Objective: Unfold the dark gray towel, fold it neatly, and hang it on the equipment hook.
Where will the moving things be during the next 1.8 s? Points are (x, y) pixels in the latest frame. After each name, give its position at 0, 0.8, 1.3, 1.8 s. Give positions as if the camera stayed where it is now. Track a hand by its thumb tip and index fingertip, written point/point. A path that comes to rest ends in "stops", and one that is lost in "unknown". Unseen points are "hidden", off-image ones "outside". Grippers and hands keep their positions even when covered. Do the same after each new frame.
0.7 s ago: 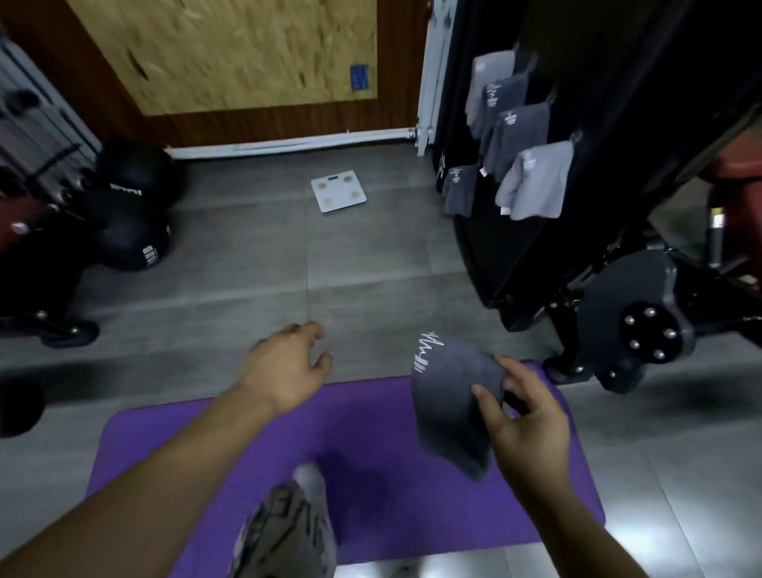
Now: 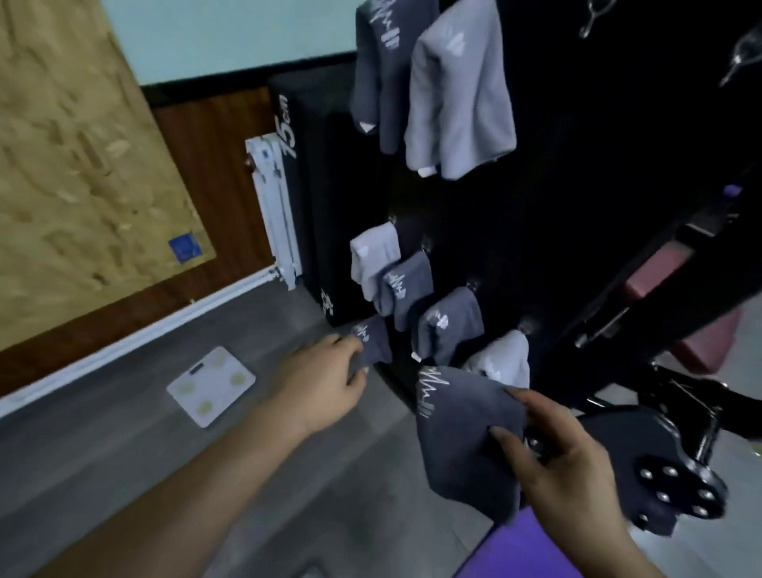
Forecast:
dark gray towel with white logo: (468, 439) (525, 141) (549, 71) (553, 91)
left hand: (366, 363)/(361, 345) (548, 95)/(566, 93) outside (553, 13)/(574, 29)
right hand: (493, 439)/(503, 396) (579, 91)/(565, 74) (651, 20)/(616, 4) (622, 24)/(588, 33)

